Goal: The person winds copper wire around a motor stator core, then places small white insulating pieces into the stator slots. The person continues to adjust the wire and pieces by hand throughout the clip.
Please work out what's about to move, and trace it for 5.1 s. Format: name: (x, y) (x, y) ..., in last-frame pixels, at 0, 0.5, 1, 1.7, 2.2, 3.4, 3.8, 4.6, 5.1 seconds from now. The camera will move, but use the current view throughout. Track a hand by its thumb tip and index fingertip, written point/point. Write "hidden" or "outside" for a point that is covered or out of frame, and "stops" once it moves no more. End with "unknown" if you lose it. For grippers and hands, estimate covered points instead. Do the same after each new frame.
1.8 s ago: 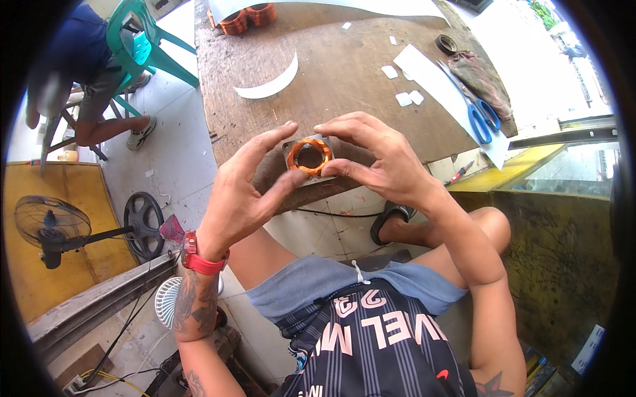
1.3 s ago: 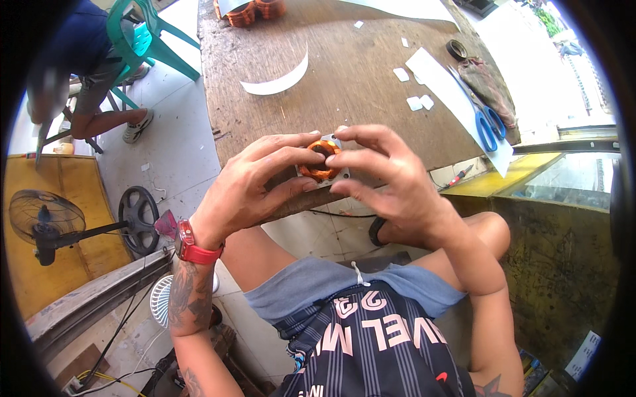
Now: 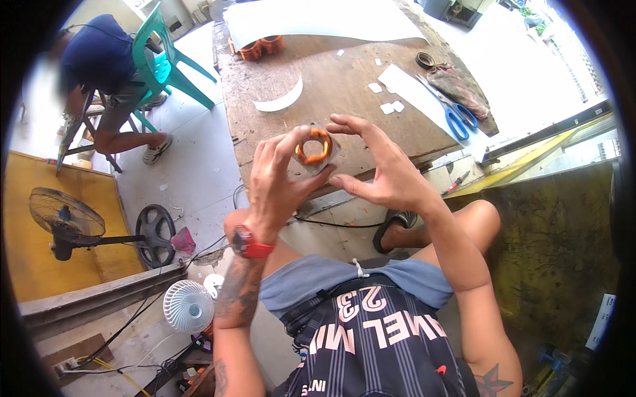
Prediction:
left hand: (326, 169)/(298, 123) (296, 166)/(299, 143) (305, 166)/(293, 129) (297, 161)/(297, 145) (292, 165)/(306, 159) (299, 154)/(299, 134) (304, 162)/(296, 136) (302, 165)/(298, 141) (311, 166)/(307, 154)
right hand: (341, 175)/(335, 117) (318, 163)/(307, 143) (325, 136)/(324, 116) (318, 151)/(308, 133) (330, 168)/(319, 158) (313, 142)/(313, 129) (322, 152)/(309, 129) (327, 156)/(312, 139) (322, 158)/(315, 151)

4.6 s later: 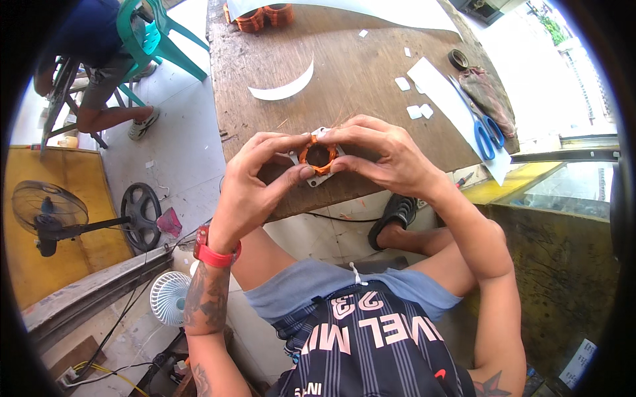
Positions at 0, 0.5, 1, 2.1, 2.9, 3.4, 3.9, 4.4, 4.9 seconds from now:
square motor stator with copper windings: (318, 156) (318, 155) (318, 158) (320, 162) (318, 166) (321, 166) (329, 171) (332, 163) (333, 164)
left hand: (306, 172)/(303, 140) (317, 175)/(313, 160) (312, 175)/(311, 165) (323, 168)/(313, 163) (314, 195)/(311, 172) (319, 196)/(304, 153) (311, 188)/(323, 162) (316, 181)/(321, 165) (316, 176)/(321, 161)
right hand: (338, 166)/(322, 143) (334, 170)/(324, 157) (324, 166)/(316, 153) (338, 167)/(321, 154) (336, 184)/(323, 168) (345, 189)/(340, 157) (351, 196)/(349, 171) (346, 180)/(340, 163) (344, 171)/(342, 160)

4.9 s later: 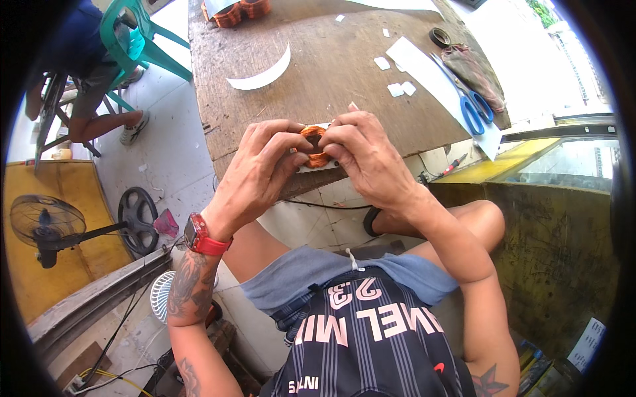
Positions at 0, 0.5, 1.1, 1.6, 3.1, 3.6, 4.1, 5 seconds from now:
square motor stator with copper windings: (315, 146) (317, 146) (317, 140) (316, 143) (310, 137) (312, 134) (310, 138) (334, 113)
left hand: (299, 160)/(303, 144) (294, 167)/(310, 149) (301, 165)/(309, 139) (302, 164)/(310, 155) (301, 114)/(310, 81) (320, 177)/(288, 108) (218, 142)/(231, 96) (309, 231)/(311, 216)
right hand: (328, 153)/(324, 142) (329, 166)/(318, 150) (355, 136)/(353, 117) (328, 135)/(335, 126) (330, 160)/(337, 109) (334, 160)/(331, 106) (310, 162)/(264, 87) (329, 144)/(342, 87)

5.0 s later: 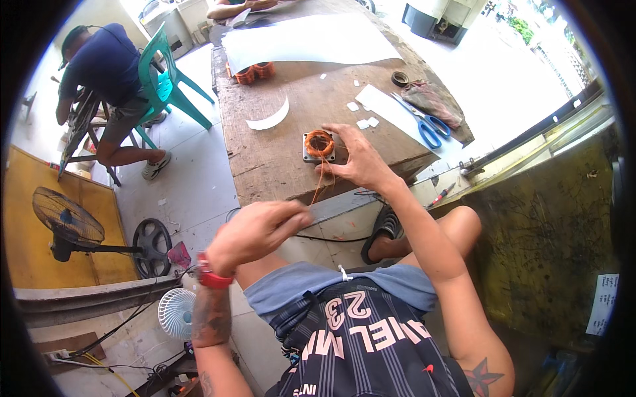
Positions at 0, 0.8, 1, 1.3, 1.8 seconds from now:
square motor stator with copper windings: (319, 145) (300, 153) (304, 166) (312, 164) (307, 135)
left hand: (300, 223)/(302, 216) (245, 135)/(312, 128) (243, 152)/(315, 139) (278, 142)/(321, 138) (223, 106)/(231, 106)
right hand: (317, 167)/(324, 127) (364, 143)/(368, 117) (331, 191)/(337, 139) (314, 189)/(304, 141) (302, 162)/(302, 122)

